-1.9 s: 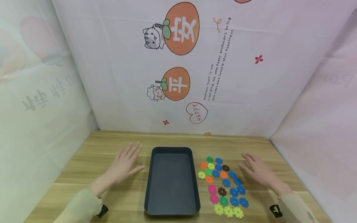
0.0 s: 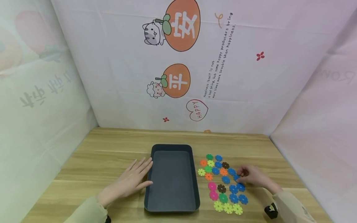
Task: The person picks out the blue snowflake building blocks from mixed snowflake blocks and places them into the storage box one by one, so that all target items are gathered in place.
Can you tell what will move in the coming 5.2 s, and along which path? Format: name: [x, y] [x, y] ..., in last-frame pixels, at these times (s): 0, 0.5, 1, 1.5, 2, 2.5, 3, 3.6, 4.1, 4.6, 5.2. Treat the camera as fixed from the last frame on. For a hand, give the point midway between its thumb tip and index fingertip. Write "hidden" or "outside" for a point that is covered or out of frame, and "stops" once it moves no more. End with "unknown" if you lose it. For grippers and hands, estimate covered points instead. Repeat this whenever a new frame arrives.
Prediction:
blue snowflake block: [237, 178] [237, 178] [235, 176] [216, 170] [193, 174] [172, 184] [162, 191] [161, 194] stops
right hand: [241, 179] [243, 178] [240, 173] [223, 167] [199, 171] [178, 182] [169, 188] [167, 190] [172, 186] [193, 177] [227, 180]

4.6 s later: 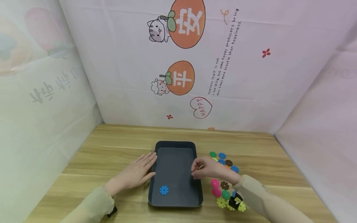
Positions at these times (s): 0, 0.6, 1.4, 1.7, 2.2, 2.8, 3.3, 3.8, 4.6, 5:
blue snowflake block: [244, 184] [244, 184] [243, 185] [244, 185] [243, 184] [244, 184] [238, 179] [218, 169] [181, 173] [170, 177]
right hand: [196, 174] [230, 177] [250, 184] [249, 186] [249, 187] [251, 185] [244, 178] [222, 168] [186, 171] [176, 174]

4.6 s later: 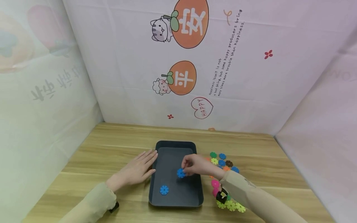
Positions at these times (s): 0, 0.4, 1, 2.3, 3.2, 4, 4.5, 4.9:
blue snowflake block: [181, 173] [171, 177] [167, 180] stops
right hand: [187, 171] [177, 174] [171, 176] [169, 175] [205, 165] [248, 190] [251, 198] [251, 198]

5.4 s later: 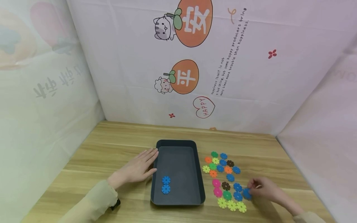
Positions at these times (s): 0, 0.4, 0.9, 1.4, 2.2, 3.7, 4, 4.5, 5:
blue snowflake block: [247, 193] [231, 177] [203, 165] [182, 165] [167, 170] stops
right hand: [252, 191] [236, 176] [209, 163] [188, 163] [173, 167] [178, 165] [195, 161] [223, 161] [241, 167]

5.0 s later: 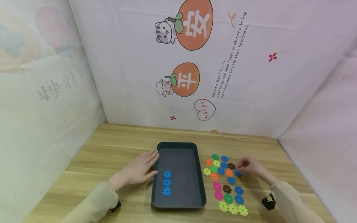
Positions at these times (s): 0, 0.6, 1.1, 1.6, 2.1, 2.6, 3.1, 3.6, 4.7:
blue snowflake block: [238, 173] [237, 172] [237, 171] [238, 172] [225, 162] [200, 154] [179, 162] [170, 165] [168, 167]
right hand: [242, 170] [243, 173] [243, 173] [244, 171] [232, 160] [206, 153] [185, 160] [176, 163] [174, 164]

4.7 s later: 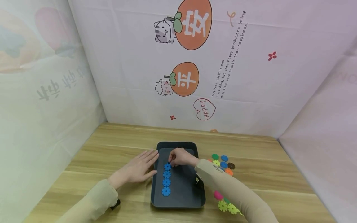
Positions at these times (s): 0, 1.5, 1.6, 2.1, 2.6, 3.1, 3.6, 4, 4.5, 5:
blue snowflake block: [238, 190] [238, 190] [238, 190] [238, 189] [236, 182] [203, 160] [176, 159] [171, 159] [168, 159] [168, 160]
right hand: [174, 164] [239, 182] [241, 186] [243, 191] [241, 180] [210, 158] [182, 156] [176, 156] [173, 156] [173, 155]

